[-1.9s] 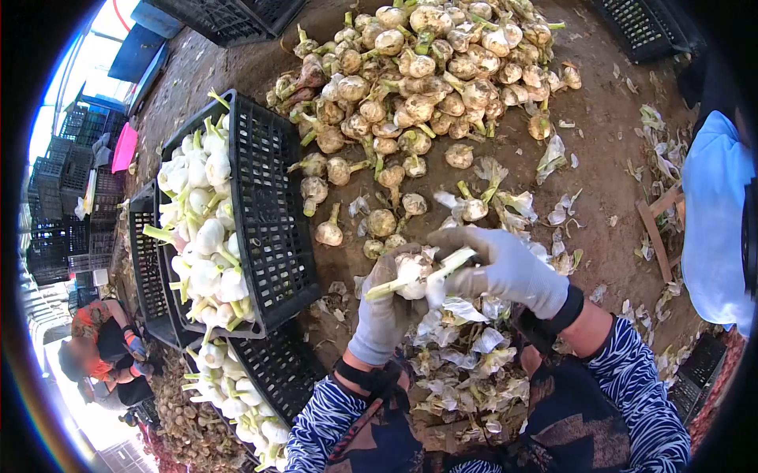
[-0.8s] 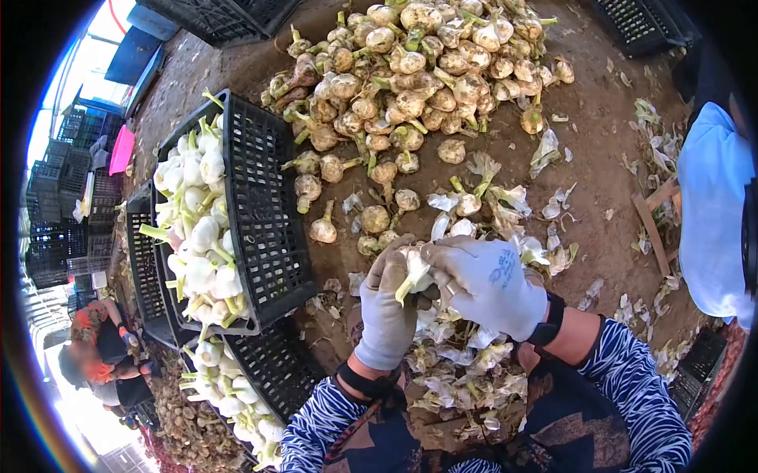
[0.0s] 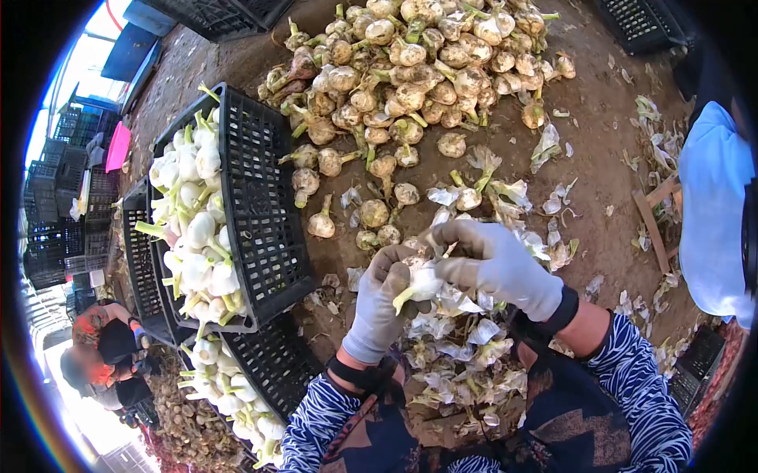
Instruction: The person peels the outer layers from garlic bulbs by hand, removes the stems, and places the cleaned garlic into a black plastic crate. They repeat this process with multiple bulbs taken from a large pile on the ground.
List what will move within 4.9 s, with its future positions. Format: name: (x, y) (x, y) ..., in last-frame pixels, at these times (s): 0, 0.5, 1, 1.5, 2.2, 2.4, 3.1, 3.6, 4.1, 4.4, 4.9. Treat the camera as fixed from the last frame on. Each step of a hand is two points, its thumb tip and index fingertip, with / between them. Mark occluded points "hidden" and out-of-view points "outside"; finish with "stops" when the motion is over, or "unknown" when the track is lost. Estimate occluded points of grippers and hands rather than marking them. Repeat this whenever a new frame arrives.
garlic bulb: (423, 279) (428, 283) (422, 272) (413, 292) (399, 298) (379, 290) (204, 356) hidden hidden hidden hidden
garlic bulb: hidden hidden hidden hidden hidden hidden (399, 276) (399, 276) (399, 276) (399, 276) (414, 279)
left hand: (396, 267)/(413, 249) (411, 276)/(421, 258) (435, 298)/(415, 246) (438, 315)/(423, 264) (415, 324)/(406, 266) (406, 310)/(371, 260) (196, 357)/(169, 351) (429, 320)/(437, 294) (411, 302)/(422, 287) (398, 267)/(399, 260) (428, 308)/(438, 267)
right hand: (445, 268)/(428, 245) (437, 247)/(440, 240) (452, 226)/(437, 234) (422, 309)/(422, 290) (445, 288)/(417, 236) (434, 307)/(409, 278) (422, 297)/(416, 274) (448, 310)/(417, 273) (453, 303)/(399, 304) (409, 329)/(414, 261) (458, 255)/(447, 234)

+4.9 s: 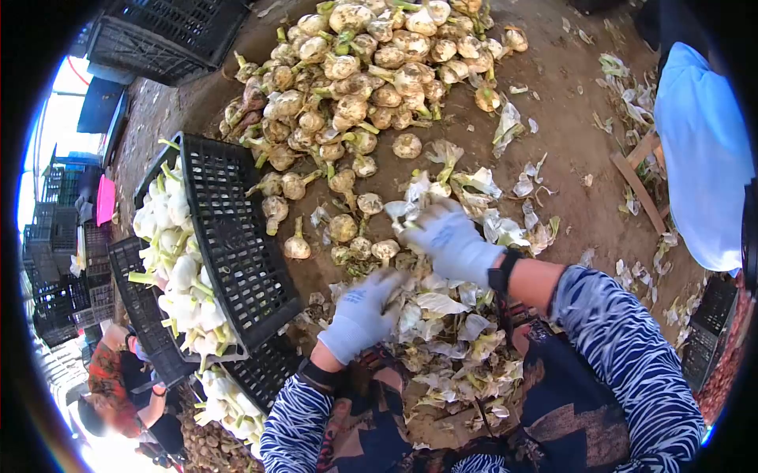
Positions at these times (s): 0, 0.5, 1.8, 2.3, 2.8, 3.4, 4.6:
garlic bulb: (387, 287) (402, 289) (363, 303) (352, 277) (377, 285) (372, 282) (371, 271)
left hand: (402, 314)/(405, 273) (414, 308)/(377, 252) (310, 326)/(356, 287) (324, 294)/(337, 270) (333, 294)/(368, 283) (349, 298)/(348, 272) (339, 291)/(324, 240)
right hand: (426, 257)/(410, 238) (386, 292)/(389, 270) (370, 300)/(374, 291) (369, 308)/(361, 292) (410, 269)/(413, 259) (363, 300)/(368, 272) (387, 267)/(378, 262)

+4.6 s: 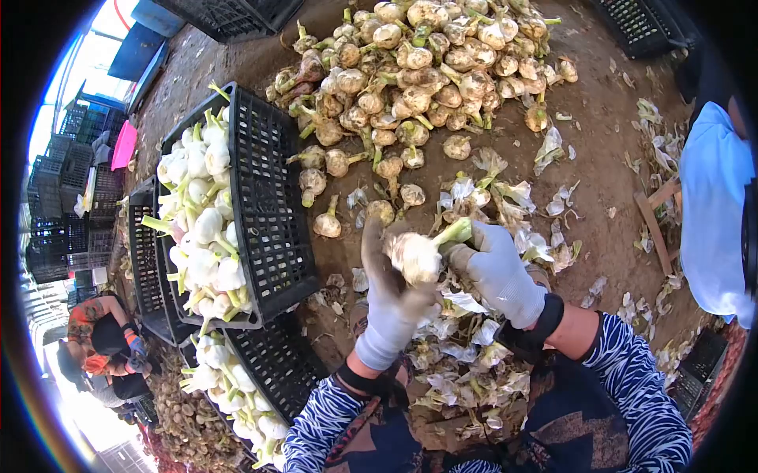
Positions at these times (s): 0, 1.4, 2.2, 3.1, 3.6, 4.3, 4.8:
garlic bulb: (416, 257) (422, 309) (413, 281) (419, 270) (416, 259) (419, 262) (412, 269)
left hand: (405, 264)/(384, 215) (386, 289)/(433, 288) (433, 303)/(405, 247) (441, 284)/(410, 242) (438, 273)/(407, 232) (424, 282)/(401, 241) (384, 265)/(401, 247)
right hand: (445, 251)/(435, 245) (514, 221)/(530, 186) (468, 238)/(474, 192) (451, 257)/(449, 244) (428, 270)/(433, 230) (437, 265)/(441, 252) (439, 265)/(443, 244)

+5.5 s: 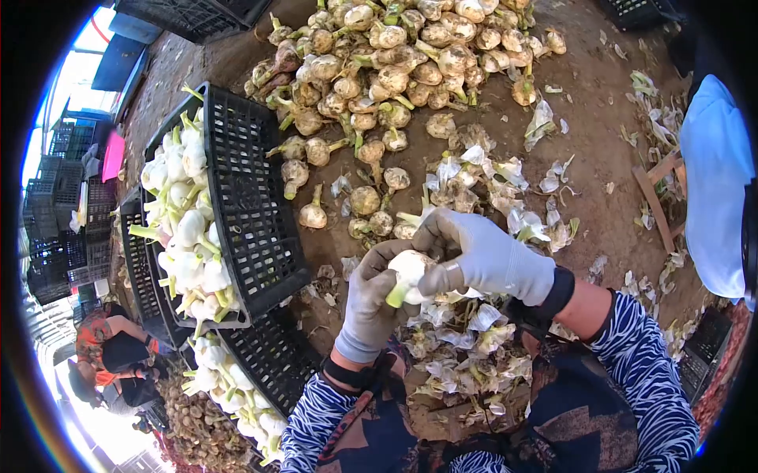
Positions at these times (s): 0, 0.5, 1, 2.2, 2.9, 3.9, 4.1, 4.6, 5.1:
garlic bulb: (411, 276) (409, 277) (398, 265) (394, 273) (396, 287) (393, 280) (403, 290) (416, 287) (374, 283)
left hand: (387, 271)/(405, 244) (378, 276)/(403, 243) (376, 264)/(390, 239) (411, 302)/(391, 240) (411, 317)/(398, 255) (416, 291)/(381, 250) (429, 310)/(403, 255) (438, 314)/(412, 252) (353, 260)/(386, 244)
right hand: (420, 287)/(420, 245) (437, 258)/(426, 256) (426, 260)/(421, 249) (428, 269)/(435, 251) (422, 257)/(417, 273) (412, 287)/(407, 263) (421, 273)/(414, 260) (425, 234)/(425, 236) (432, 256)/(420, 264)

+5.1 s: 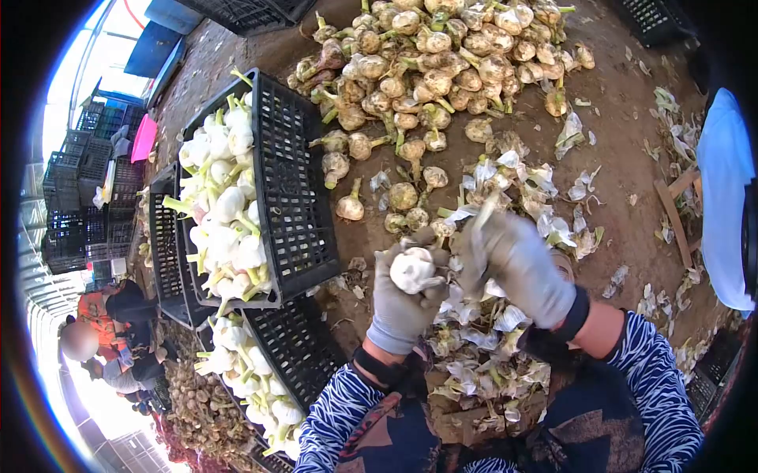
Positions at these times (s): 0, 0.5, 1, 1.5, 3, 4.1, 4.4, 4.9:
garlic bulb: (412, 270) (412, 269) (409, 268) (391, 274) hidden hidden hidden hidden
garlic bulb: (402, 196) (402, 196) (402, 196) (402, 196) (402, 196) (452, 259) (455, 272) (443, 244)
left hand: (394, 246)/(426, 233) (383, 254)/(412, 243) (376, 250)/(399, 244) (373, 252)/(395, 246) (380, 200)/(379, 189) (466, 273)/(449, 237) (445, 277)/(453, 249) (419, 238)/(435, 218)
right hand: (476, 238)/(464, 246) (435, 282)/(442, 262) (424, 282)/(435, 245) (485, 230)/(489, 225) (474, 311)/(481, 289) (463, 236)/(458, 236) (478, 251)/(459, 227) (458, 269)/(453, 271)

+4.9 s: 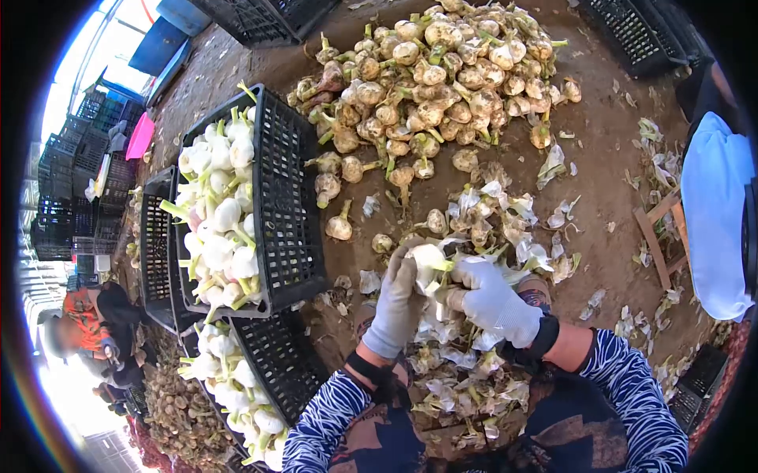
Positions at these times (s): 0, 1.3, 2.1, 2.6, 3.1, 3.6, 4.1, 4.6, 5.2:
garlic bulb: (426, 266) (422, 283) (425, 288) (413, 263) (432, 304) (438, 293) (431, 297) (434, 301) (203, 350)
left hand: (405, 259)/(421, 241) (393, 268)/(423, 257) (396, 255)/(428, 264) (402, 267)/(407, 240) (416, 285)/(448, 278) (452, 309)/(428, 255) (444, 304)/(404, 241) (446, 317)/(432, 278) (214, 349)/(185, 345)
right hand: (440, 289)/(435, 290) (419, 311)/(430, 263) (447, 282)/(444, 270) (437, 287)/(429, 271) (450, 244)/(440, 245) (481, 219)/(468, 215) (440, 302)/(438, 264) (477, 228)/(470, 228) (463, 317)/(452, 278)

